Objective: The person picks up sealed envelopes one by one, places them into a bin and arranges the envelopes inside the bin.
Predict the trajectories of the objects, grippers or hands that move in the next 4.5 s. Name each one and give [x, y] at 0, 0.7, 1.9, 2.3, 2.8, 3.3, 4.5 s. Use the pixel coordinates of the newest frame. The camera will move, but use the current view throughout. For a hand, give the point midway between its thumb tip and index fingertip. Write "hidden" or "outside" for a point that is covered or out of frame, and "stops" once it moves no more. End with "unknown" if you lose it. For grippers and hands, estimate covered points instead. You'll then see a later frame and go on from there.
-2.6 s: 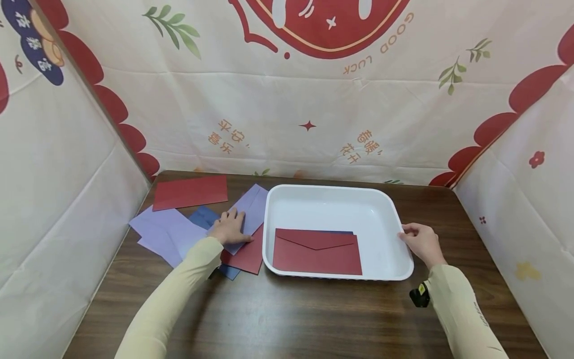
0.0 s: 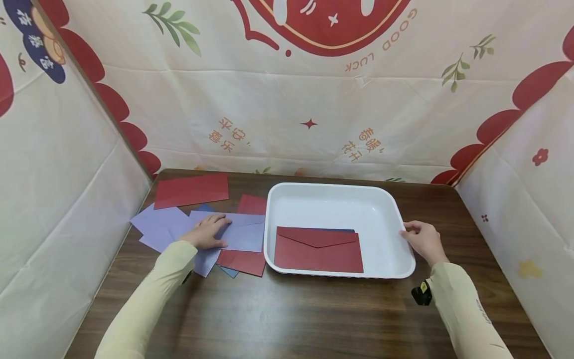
left hand: [239, 232] [240, 221] [237, 217] [236, 213] [232, 211] [231, 203] [238, 199]

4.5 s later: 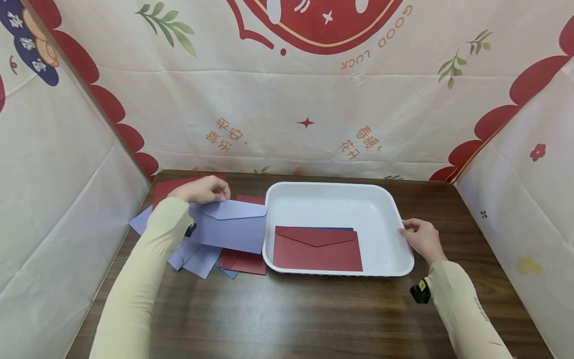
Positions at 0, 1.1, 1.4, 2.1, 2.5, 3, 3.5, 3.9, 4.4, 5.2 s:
lavender envelope: [223, 224] [271, 219] [281, 219] [301, 222] [307, 225] [318, 228] [319, 236] [320, 242] [319, 243] [318, 248]
left hand: [235, 200] [281, 196] [289, 196] [310, 198] [318, 202] [328, 204] [330, 214] [331, 220] [330, 221] [328, 227]

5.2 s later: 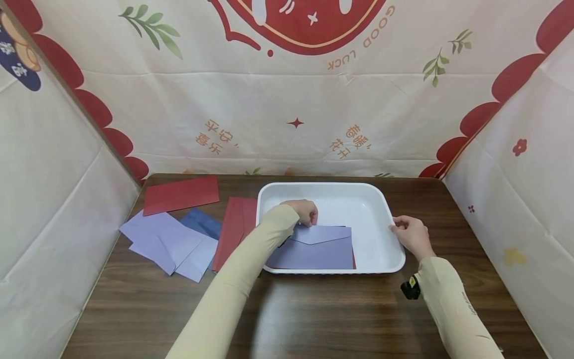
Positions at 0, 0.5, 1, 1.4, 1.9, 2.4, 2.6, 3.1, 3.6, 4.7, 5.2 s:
red envelope: [237, 231] [237, 231] [237, 231] [237, 231] [237, 231] [237, 231] [237, 231] [237, 231] [237, 231] [226, 236] [219, 238]
left hand: [320, 226] [319, 227] [317, 228] [316, 229] [320, 230] [316, 228] [309, 224] [283, 208] [254, 212] [262, 238] [251, 242]

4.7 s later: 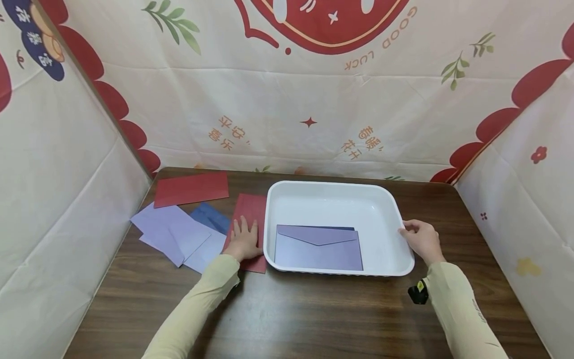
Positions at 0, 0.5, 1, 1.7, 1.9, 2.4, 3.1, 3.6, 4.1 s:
red envelope: [247, 231] [240, 233] [232, 234] [234, 228] stops
left hand: [271, 235] [260, 239] [251, 242] [254, 232] [252, 232] [250, 232] [248, 235] [248, 230] [248, 222]

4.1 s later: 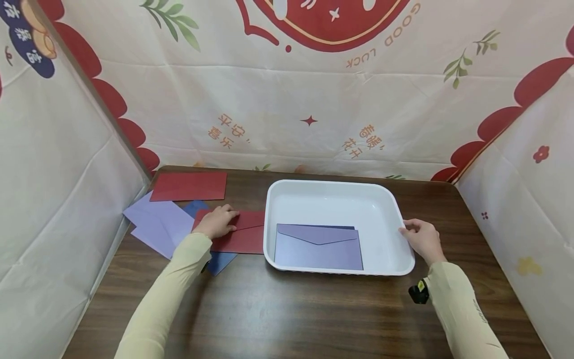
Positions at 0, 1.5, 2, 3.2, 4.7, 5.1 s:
red envelope: [231, 231] [230, 230] [230, 232] [227, 228] [220, 215] [219, 209]
left hand: [248, 221] [247, 222] [247, 220] [237, 211] [228, 194] [225, 188]

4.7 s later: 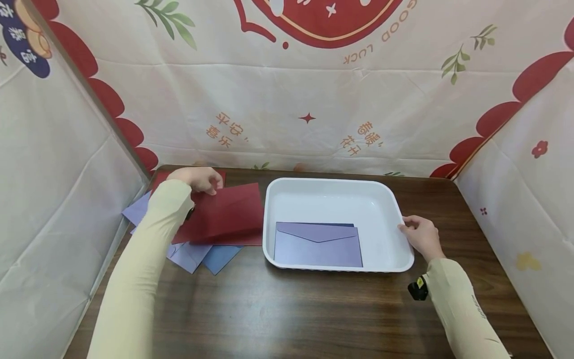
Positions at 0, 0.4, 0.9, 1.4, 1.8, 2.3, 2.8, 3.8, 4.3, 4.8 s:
red envelope: [219, 213] [217, 208] [225, 205] [239, 202] [256, 201] [279, 202] [299, 210] [317, 226] [320, 236] [319, 242]
left hand: [226, 193] [223, 187] [232, 184] [248, 180] [264, 180] [289, 183] [310, 189] [330, 206] [331, 215] [330, 222]

